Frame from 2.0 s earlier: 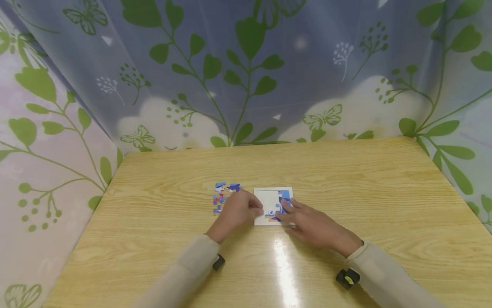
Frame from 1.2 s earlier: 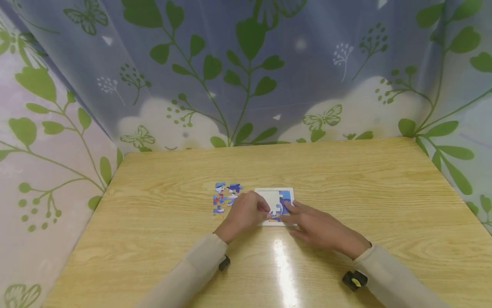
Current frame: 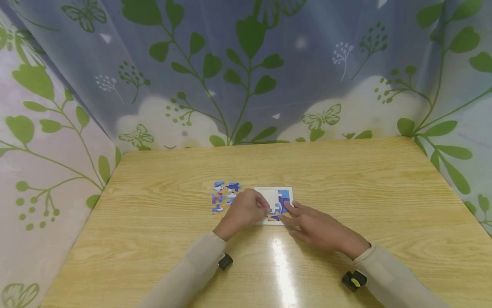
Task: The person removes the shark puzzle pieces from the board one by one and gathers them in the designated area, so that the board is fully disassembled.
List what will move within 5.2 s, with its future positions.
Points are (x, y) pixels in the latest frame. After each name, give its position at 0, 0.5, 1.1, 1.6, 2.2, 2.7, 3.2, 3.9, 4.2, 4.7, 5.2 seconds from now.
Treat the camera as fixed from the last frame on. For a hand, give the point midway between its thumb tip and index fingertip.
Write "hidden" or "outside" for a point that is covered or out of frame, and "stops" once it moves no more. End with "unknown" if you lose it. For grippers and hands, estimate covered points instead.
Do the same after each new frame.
purple, white and yellow puzzle piece: (274, 215) (260, 210) (239, 212) (233, 214) stops
light blue corner puzzle piece: (284, 194) (284, 194) (284, 194) (284, 194) (284, 194) (284, 194) (284, 194) (284, 194) (284, 193) (283, 193) (268, 193)
left hand: (267, 208) (254, 203) (235, 206) (229, 208) (230, 207) (245, 203) (267, 197) (278, 197) (279, 195) (278, 195) (263, 193)

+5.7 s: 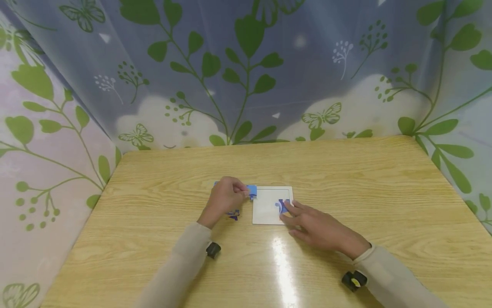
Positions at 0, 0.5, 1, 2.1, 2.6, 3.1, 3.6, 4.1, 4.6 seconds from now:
dark blue and white edge puzzle piece: (282, 205) (282, 205) (282, 205) (282, 205) (286, 204) (287, 204) (287, 203) (280, 201) (262, 199)
left hand: (248, 192) (242, 190) (244, 189) (272, 199) (278, 201) (278, 201) (278, 201) (271, 198) (254, 198)

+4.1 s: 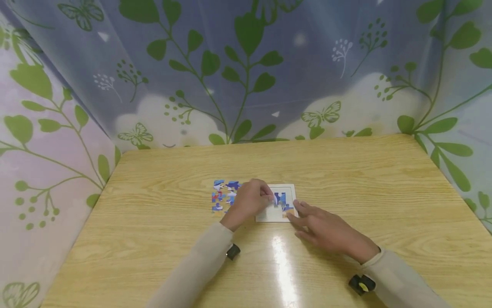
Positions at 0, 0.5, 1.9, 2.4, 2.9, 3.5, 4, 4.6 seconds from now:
dark blue and white edge puzzle piece: (280, 199) (261, 198) (248, 200) hidden hidden (246, 200) (246, 200) hidden
orange and blue corner puzzle piece: (288, 211) (288, 211) (288, 211) (288, 211) (288, 211) (288, 211) (288, 208) (263, 204)
left hand: (271, 197) (253, 197) (242, 198) (262, 202) (279, 206) (283, 207) (280, 205) (260, 199)

